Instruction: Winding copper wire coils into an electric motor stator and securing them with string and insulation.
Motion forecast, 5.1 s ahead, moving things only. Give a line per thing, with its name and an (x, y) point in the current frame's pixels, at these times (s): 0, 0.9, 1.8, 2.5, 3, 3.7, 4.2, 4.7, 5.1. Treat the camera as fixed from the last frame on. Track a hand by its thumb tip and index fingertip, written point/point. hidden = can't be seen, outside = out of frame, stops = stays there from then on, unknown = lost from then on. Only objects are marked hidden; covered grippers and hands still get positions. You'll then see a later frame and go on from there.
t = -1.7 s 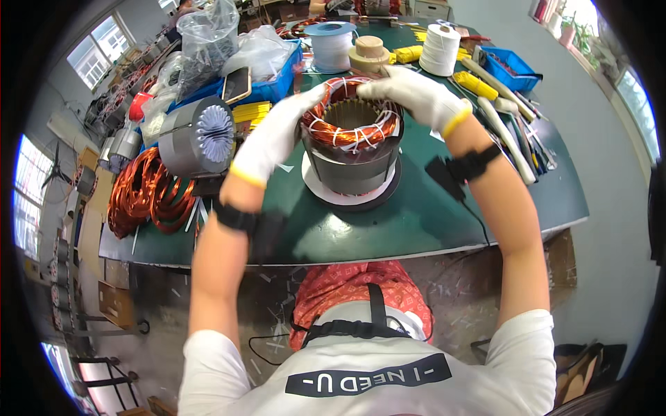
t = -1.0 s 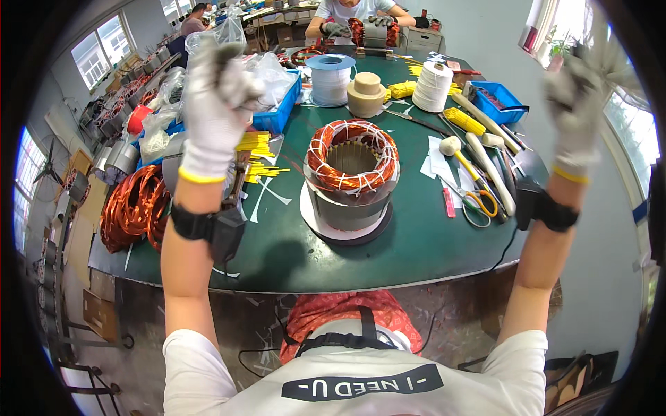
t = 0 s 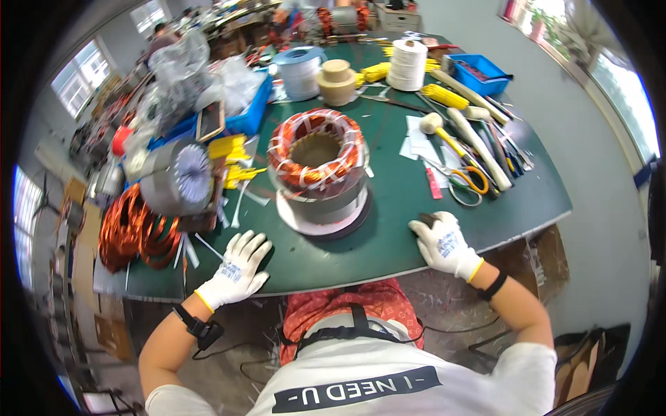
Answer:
stator with laced copper windings: (318, 166) (318, 166) (314, 147) (310, 122) (323, 165) (323, 162) (324, 162) stops
yellow-handled mallet: (452, 142) (452, 142) (452, 142) (452, 164) (451, 139) (340, 158) (408, 8) (357, 104) (378, 120)
left hand: (265, 277)/(268, 246) (272, 291)/(283, 272) (340, 129)/(341, 123) (97, 140)/(101, 139) (323, 224)/(306, 192) (346, 224)/(281, 157) (362, 217)/(281, 166) (363, 224)/(284, 168) (359, 232)/(283, 168)
right hand: (423, 241)/(415, 226) (415, 259)/(410, 237) (379, 93)/(370, 106) (464, 180)/(471, 176) (462, 147)/(469, 141) (375, 192)/(354, 162) (386, 61)/(416, 53) (356, 109)/(379, 107) (388, 141)/(393, 131)

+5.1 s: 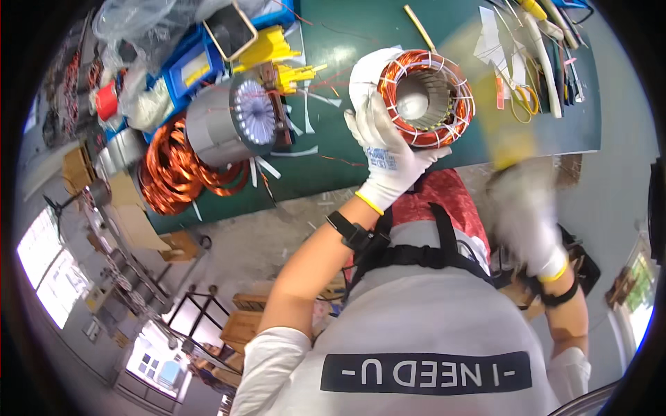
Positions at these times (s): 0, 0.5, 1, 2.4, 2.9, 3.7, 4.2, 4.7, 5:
stator with laced copper windings: (425, 100) (420, 105) (419, 106) (417, 110) (413, 115) (411, 114) stops
yellow-handled mallet: (504, 120) (464, 150) (507, 62) (639, 130) (645, 143) (643, 191) (635, 157) (624, 125) (617, 90)
left hand: (444, 154)/(374, 96) (431, 157)/(372, 95) (417, 164)/(361, 85) (418, 161)/(373, 84) (432, 170)/(359, 102) (427, 163)/(358, 100) (433, 167)/(351, 103) (437, 163)/(358, 110) (428, 165)/(354, 104)
right hand: (510, 163)/(509, 123) (494, 204)/(476, 148) (554, 226)/(544, 201) (559, 183)/(551, 138) (572, 169)/(564, 154) (613, 119)/(586, 93) (605, 152)/(607, 109) (565, 151)/(558, 98) (583, 175)/(574, 138)

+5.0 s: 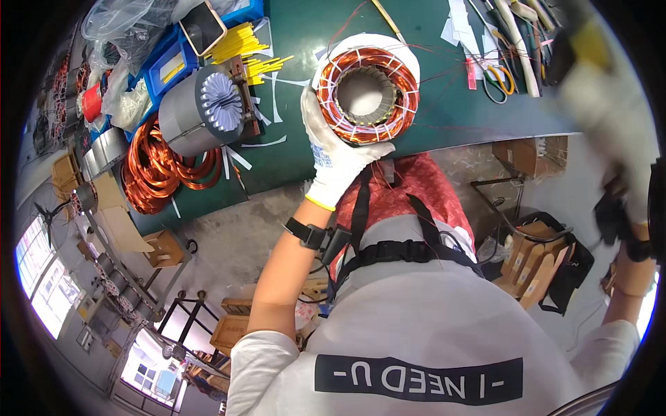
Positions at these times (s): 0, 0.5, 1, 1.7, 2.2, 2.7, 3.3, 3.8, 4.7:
stator with laced copper windings: (367, 96) (366, 95) (361, 93) (359, 94) (361, 89) (360, 85) (363, 81) (365, 80) (365, 76)
yellow-handled mallet: (585, 42) (612, 67) (526, 83) (412, 123) (406, 85) outside hidden outside outside
left hand: (394, 146)/(313, 87) (390, 145)/(310, 87) (398, 148)/(310, 91) (389, 147)/(301, 85) (386, 141)/(299, 81) (386, 143)/(301, 80) (404, 127)/(308, 85) (399, 125)/(309, 83) (400, 123)/(309, 73)
right hand: (561, 138)/(546, 101) (550, 109)/(542, 60) (572, 120)/(566, 79) (490, 169)/(457, 112) (505, 143)/(455, 80) (533, 98)/(491, 48) (569, 72)/(558, 42) (491, 86)/(481, 15) (514, 120)/(511, 52)

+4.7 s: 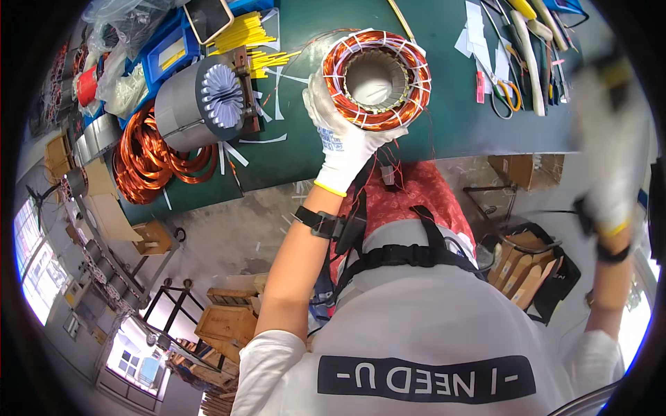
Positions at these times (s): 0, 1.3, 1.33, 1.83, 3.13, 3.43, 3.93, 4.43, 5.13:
stator with laced copper windings: (376, 81) (381, 84) (380, 85) (394, 88) (424, 86) (424, 86) (424, 86) (432, 87) (403, 88)
yellow-handled mallet: (609, 68) (453, 69) (454, 78) stops
scissors with orange and green handles: (501, 90) (501, 90) (501, 90) (501, 90) (502, 86) (511, 99) (605, 158) (462, 112) (467, 102)
left hand: (407, 133)/(320, 73) (331, 101)/(313, 77) (319, 99)/(312, 81) (385, 51)/(360, 32) (251, 56)/(222, 44) (418, 81)/(414, 39) (465, 135)/(473, 84) (404, 65)/(392, 20) (375, 48)/(371, 33)
right hand: (526, 149)/(533, 81) (479, 111)/(487, 88) (481, 108)/(490, 88) (414, 184)/(409, 164) (497, 99)/(498, 92) (502, 111)/(508, 102) (545, 137)/(555, 124) (437, 126)/(437, 111) (435, 117)/(431, 100)

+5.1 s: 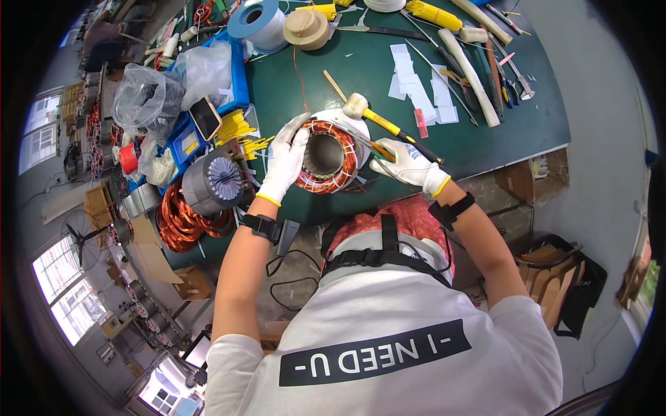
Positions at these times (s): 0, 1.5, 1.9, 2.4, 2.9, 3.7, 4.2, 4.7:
stator with laced copper windings: (326, 156) (325, 152) (325, 151) (323, 152) (324, 153) (319, 149) (318, 148) (313, 150)
scissors with orange and green handles: (378, 150) (499, 158) (384, 150) (380, 170) (377, 170) (374, 167) (370, 160) (376, 172)
left hand: (307, 130)/(307, 116) (307, 135)/(294, 121) (310, 146)/(295, 120) (310, 118)/(313, 112) (307, 120)/(310, 114) (309, 116)/(303, 106) (304, 116)/(303, 112) (287, 125)/(281, 122)
right hand: (370, 167)/(372, 152) (481, 144)/(485, 138) (382, 150)/(396, 142) (375, 176)/(380, 175) (366, 171)/(372, 173) (364, 178)/(372, 172) (360, 168)/(369, 165) (365, 182)/(373, 176)

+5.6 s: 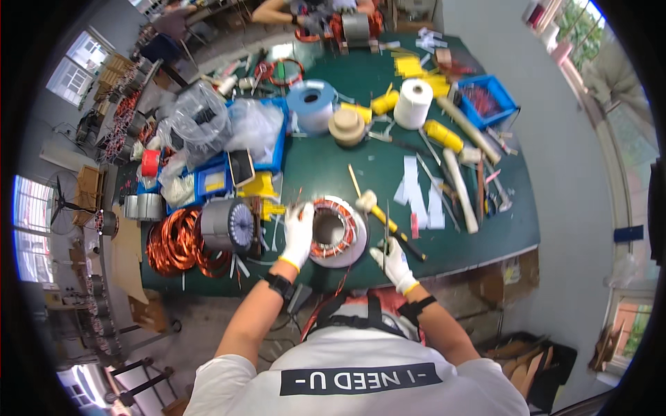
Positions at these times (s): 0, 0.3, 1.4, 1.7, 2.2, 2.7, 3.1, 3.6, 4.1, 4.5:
scissors with orange and green handles: (386, 244) (368, 199) (387, 267) (366, 258) (361, 251) (364, 258) (361, 250) (362, 253) (374, 267) (365, 258)
left hand: (309, 208)/(309, 206) (281, 197)/(293, 194) (153, 216)/(135, 200) (335, 202)/(335, 189) (329, 205)/(328, 200) (329, 205)/(328, 200) (325, 204)/(324, 199) (324, 205)/(322, 200) (315, 207)/(313, 204) (321, 210)/(317, 202)
right hand: (367, 250)/(378, 246) (345, 219)/(363, 199) (378, 277)/(388, 269) (355, 270)/(363, 266) (350, 260)/(359, 249) (351, 263)/(361, 261) (350, 258)/(360, 249) (352, 262)/(362, 250) (360, 269)/(370, 268) (354, 266)/(363, 261)

